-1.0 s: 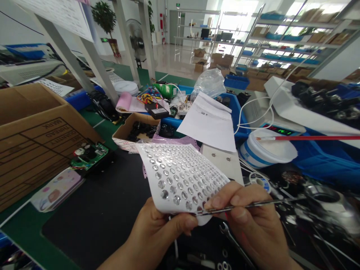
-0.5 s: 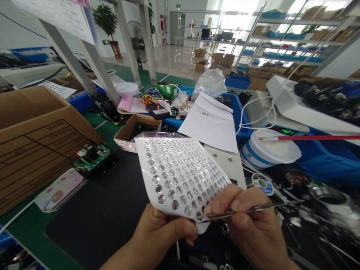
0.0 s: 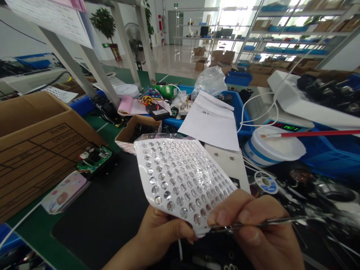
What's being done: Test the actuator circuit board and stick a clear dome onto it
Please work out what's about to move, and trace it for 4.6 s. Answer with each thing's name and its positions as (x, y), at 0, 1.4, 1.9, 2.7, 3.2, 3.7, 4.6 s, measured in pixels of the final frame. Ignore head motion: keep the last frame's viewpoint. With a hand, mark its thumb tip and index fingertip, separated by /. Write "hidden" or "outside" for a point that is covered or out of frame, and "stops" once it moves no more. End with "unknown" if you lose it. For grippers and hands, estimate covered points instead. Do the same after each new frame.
white sheet of clear dome stickers: (181, 180) (200, 173) (202, 175) (202, 176) (201, 176) (202, 176) (196, 175)
black metal tweezers: (263, 223) (245, 220) (245, 212) (244, 205) (242, 204) (240, 201) (240, 198)
small clear dome sticker: hidden (190, 210) (194, 209) (196, 209) (195, 206) (195, 206) (200, 208)
left hand: (198, 228)/(198, 227) (193, 195)/(190, 204) (194, 196)/(196, 203) (193, 198)/(197, 209) (194, 197)/(199, 207) (194, 198)/(199, 210) (196, 199)/(202, 190)
right hand: (249, 234)/(251, 224) (220, 218)/(223, 217) (224, 210)/(225, 210) (225, 200)/(223, 209) (226, 202)/(225, 207) (225, 198)/(223, 205) (225, 193)/(225, 203)

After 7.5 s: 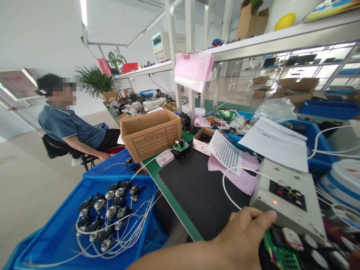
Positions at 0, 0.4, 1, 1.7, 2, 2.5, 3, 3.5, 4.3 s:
black metal tweezers: hidden hidden hidden outside outside outside outside outside (346, 244)
valve actuator with green circuit board: (287, 251) hidden hidden (281, 269) (280, 267) (282, 268) outside (284, 269) (288, 269)

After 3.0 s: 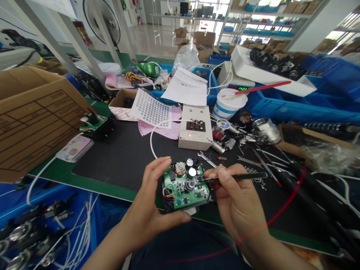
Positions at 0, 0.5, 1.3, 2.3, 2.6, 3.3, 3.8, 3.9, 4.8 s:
black metal tweezers: (233, 178) (231, 176) (215, 144) (210, 139) (214, 139) (219, 163) (226, 178) stops
valve actuator with green circuit board: (186, 187) (186, 186) (185, 184) (183, 175) (180, 175) (181, 182) (186, 183) stops
small clear dome sticker: (191, 184) (193, 181) hidden hidden hidden hidden (186, 182) (185, 183) (183, 183)
left hand: (187, 214)/(171, 161) (187, 221)/(172, 159) (174, 205)/(183, 147) (165, 152)/(172, 150) (177, 200)/(169, 146) (181, 210)/(166, 151) (180, 205)/(175, 170) (180, 206)/(177, 174) (180, 205)/(177, 184)
right hand: (220, 169)/(224, 178) (220, 168)/(224, 176) (219, 137)/(221, 142) (214, 132)/(217, 141) (205, 128)/(212, 137) (212, 153)/(215, 160) (216, 171)/(219, 179) (215, 172)/(218, 179) (213, 174)/(217, 181)

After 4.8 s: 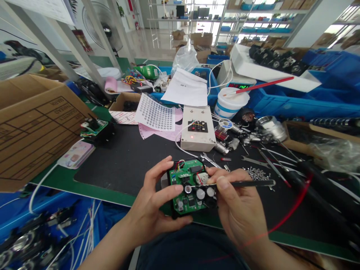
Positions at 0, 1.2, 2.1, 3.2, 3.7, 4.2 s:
black metal tweezers: (235, 184) (245, 180) (256, 203) (253, 198) (259, 198) (257, 194)
left hand: (185, 212)/(182, 190) (185, 213)/(188, 197) (187, 216)/(184, 186) (187, 213)/(193, 200) (187, 218)/(184, 191) (188, 217)/(185, 188)
right hand: (220, 178)/(224, 186) (228, 176)/(232, 180) (227, 198)/(226, 197) (222, 192)/(219, 198) (225, 194)/(224, 203) (220, 189)/(219, 202)

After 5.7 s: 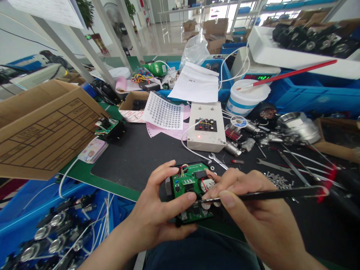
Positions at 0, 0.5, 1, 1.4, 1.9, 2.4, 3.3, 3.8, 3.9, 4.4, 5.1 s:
black metal tweezers: (262, 196) (261, 197) (258, 190) (255, 189) (241, 176) (245, 175) (260, 194) (261, 190) (260, 189) (254, 186) (265, 157)
left hand: (189, 218)/(193, 199) (189, 220)/(190, 199) (190, 221)/(182, 198) (191, 222)/(183, 194) (189, 217)/(189, 197) (190, 219)/(193, 205) (192, 224)/(181, 196) (188, 220)/(193, 202) (188, 218)/(191, 202) (189, 215)/(191, 200) (190, 214)/(188, 200)
right hand: (221, 190)/(223, 203) (223, 190)/(224, 204) (225, 184)/(230, 198) (221, 183)/(222, 198) (223, 173)/(228, 184) (236, 170)/(241, 181) (223, 188)/(224, 203) (219, 186)/(221, 202) (218, 185)/(220, 201) (221, 181)/(229, 194) (247, 163)/(249, 172)

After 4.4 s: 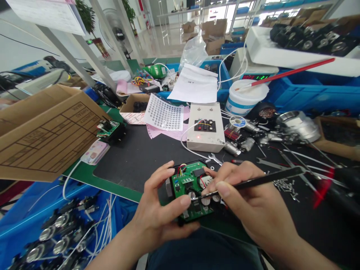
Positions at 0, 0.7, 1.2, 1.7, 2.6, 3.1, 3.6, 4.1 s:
black metal tweezers: (249, 184) (263, 156) hidden hidden hidden hidden hidden hidden
valve actuator with green circuit board: (192, 193) (193, 192) (190, 185) (182, 184) (171, 164) (176, 163) (178, 164) (177, 168)
small clear dome sticker: (192, 196) (190, 192) (187, 181) (184, 181) hidden hidden hidden hidden
left hand: (189, 214)/(189, 198) (190, 213)/(186, 198) (194, 200)/(167, 164) (180, 207)/(162, 158) (162, 164)/(156, 143) (162, 157)/(159, 141) (162, 160)/(160, 143) (159, 169)/(158, 145)
right hand: (218, 180)/(225, 192) (246, 162)/(248, 171) (220, 188)/(215, 177) (190, 227)/(197, 154) (208, 112)/(208, 106) (187, 159)/(189, 136) (188, 161)/(183, 142) (188, 167)/(187, 143)

